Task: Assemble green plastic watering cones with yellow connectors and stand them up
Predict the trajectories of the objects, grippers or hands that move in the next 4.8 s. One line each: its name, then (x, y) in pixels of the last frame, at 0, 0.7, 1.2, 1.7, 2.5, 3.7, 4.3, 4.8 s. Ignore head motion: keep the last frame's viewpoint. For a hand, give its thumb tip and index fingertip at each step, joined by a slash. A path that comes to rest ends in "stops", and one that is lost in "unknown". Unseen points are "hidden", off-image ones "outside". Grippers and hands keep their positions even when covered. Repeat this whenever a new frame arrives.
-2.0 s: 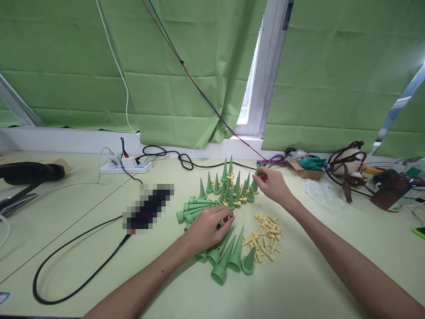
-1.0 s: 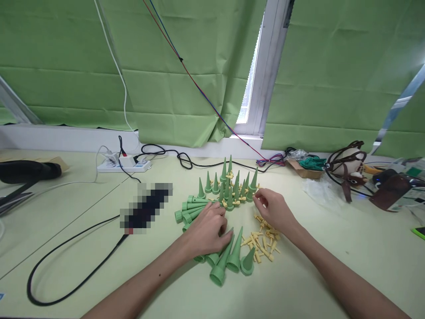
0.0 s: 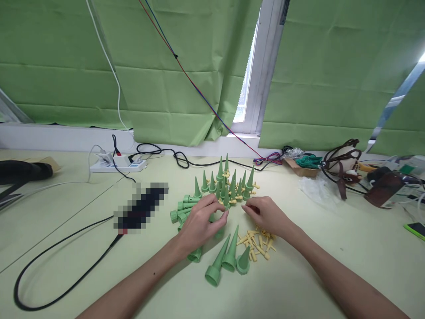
green plastic watering cone: (218, 230) (225, 215) (223, 213) (224, 214) (224, 216) (219, 220) hidden hidden
left hand: (226, 211)/(225, 215) (223, 206)/(225, 208) (222, 203)/(227, 203) (224, 206)/(227, 200) (225, 208)/(225, 212) (229, 215)/(231, 220) (233, 222)/(234, 223) (228, 215)/(232, 219)
right hand: (244, 205)/(256, 216) (243, 208)/(253, 218) (244, 208)/(252, 218) (244, 208)/(252, 219) (250, 239)/(255, 235) (246, 218)/(249, 222) (238, 206)/(237, 212) (239, 210)/(234, 212)

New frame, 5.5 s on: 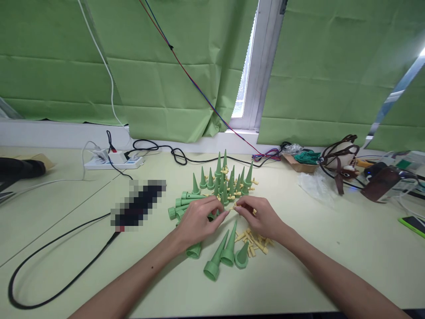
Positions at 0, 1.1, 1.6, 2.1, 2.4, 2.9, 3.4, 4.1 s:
green plastic watering cone: (212, 215) (226, 207) (226, 207) (228, 207) (231, 208) (232, 203) (231, 212) (231, 214)
left hand: (228, 211)/(223, 216) (226, 205)/(221, 213) (227, 206)/(221, 213) (228, 209)/(228, 211) (228, 213)/(233, 209) (228, 208)/(228, 206) (230, 207)/(223, 221) (234, 213)/(222, 216)
right hand: (236, 207)/(237, 213) (237, 206)/(239, 214) (237, 207)/(238, 214) (236, 206)/(238, 214) (235, 203)/(239, 214) (238, 197)/(243, 207) (239, 203)/(240, 210) (238, 202)/(240, 212)

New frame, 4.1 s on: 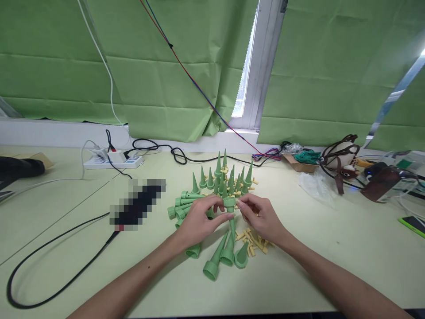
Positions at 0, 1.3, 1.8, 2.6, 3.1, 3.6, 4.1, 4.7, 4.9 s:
left hand: (234, 213)/(222, 215) (227, 202)/(224, 217) (231, 209)/(229, 216) (231, 216)/(230, 215) (228, 212)/(232, 206) (230, 206)/(222, 223) (233, 212)/(224, 219) (233, 213)/(224, 215) (231, 214)/(229, 210)

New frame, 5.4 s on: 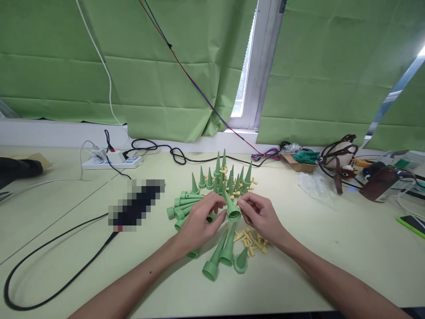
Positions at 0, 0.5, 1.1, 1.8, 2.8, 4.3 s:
green plastic watering cone: (232, 208) (229, 208) (228, 209) (225, 210) (224, 206) (222, 210)
yellow plastic connector: (237, 206) (233, 209) (233, 211) (229, 218) (227, 215) (228, 210)
left hand: (224, 210)/(227, 209) (230, 207)/(229, 216) (231, 211)/(225, 214) (228, 203)/(228, 215) (227, 202)/(221, 215) (230, 214)/(225, 224)
right hand: (239, 201)/(241, 212) (236, 206)/(237, 215) (236, 207)/(236, 216) (224, 227)/(231, 226) (224, 224)/(231, 224) (249, 232)/(256, 231)

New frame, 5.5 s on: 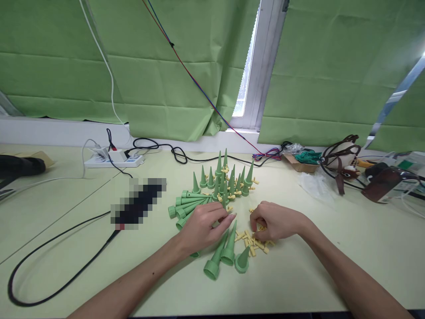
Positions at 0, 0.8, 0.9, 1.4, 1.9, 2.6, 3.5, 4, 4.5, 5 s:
green plastic watering cone: (223, 207) (222, 205) (222, 205) hidden hidden (224, 216) (224, 207) (224, 208) (221, 208) (219, 207)
small yellow valve piece: (260, 227) (242, 221) (242, 220) (236, 221) (233, 208) (234, 206) (239, 199) (240, 199) (238, 201) (237, 203)
left hand: (233, 215)/(225, 228) (237, 226)/(233, 224) (237, 229)/(233, 225) (235, 222)/(234, 227) (228, 207)/(230, 212) (227, 208)/(229, 214) (229, 212)/(222, 213) (229, 214)/(222, 219) (226, 202)/(224, 209) (225, 199)/(221, 208)
right hand: (259, 237)/(258, 236) (247, 219)/(249, 222) (245, 218)/(247, 222) (240, 219)/(243, 224) (234, 215)/(230, 209) (237, 205)/(234, 207) (241, 200)/(239, 202) (241, 199)/(240, 201) (240, 202)/(237, 204) (239, 203)/(237, 206)

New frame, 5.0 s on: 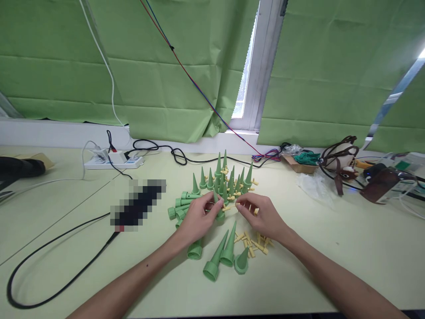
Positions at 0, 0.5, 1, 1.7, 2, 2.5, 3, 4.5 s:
green plastic watering cone: (218, 208) (219, 208) (221, 206) (221, 210) (222, 211) (222, 211) (222, 210) (225, 215)
yellow plastic connector: (226, 209) (227, 210) (228, 208) (228, 211) (229, 212) (228, 211) (228, 211) (232, 215)
small yellow valve piece: (236, 204) (235, 206) (233, 209) (233, 210) (233, 210) (233, 209) (233, 210) (235, 213)
left hand: (224, 200)/(220, 209) (225, 201)/(222, 209) (231, 211)/(228, 209) (229, 213)/(230, 211) (229, 214)/(232, 213) (229, 213)/(231, 212) (229, 214)/(230, 212) (230, 218)/(234, 218)
right hand: (238, 204)/(236, 207) (237, 206)/(233, 209) (234, 209)/(231, 210) (234, 210)/(230, 210) (234, 210)/(232, 213) (233, 210)/(232, 212) (234, 210)/(233, 214) (235, 206)/(242, 219)

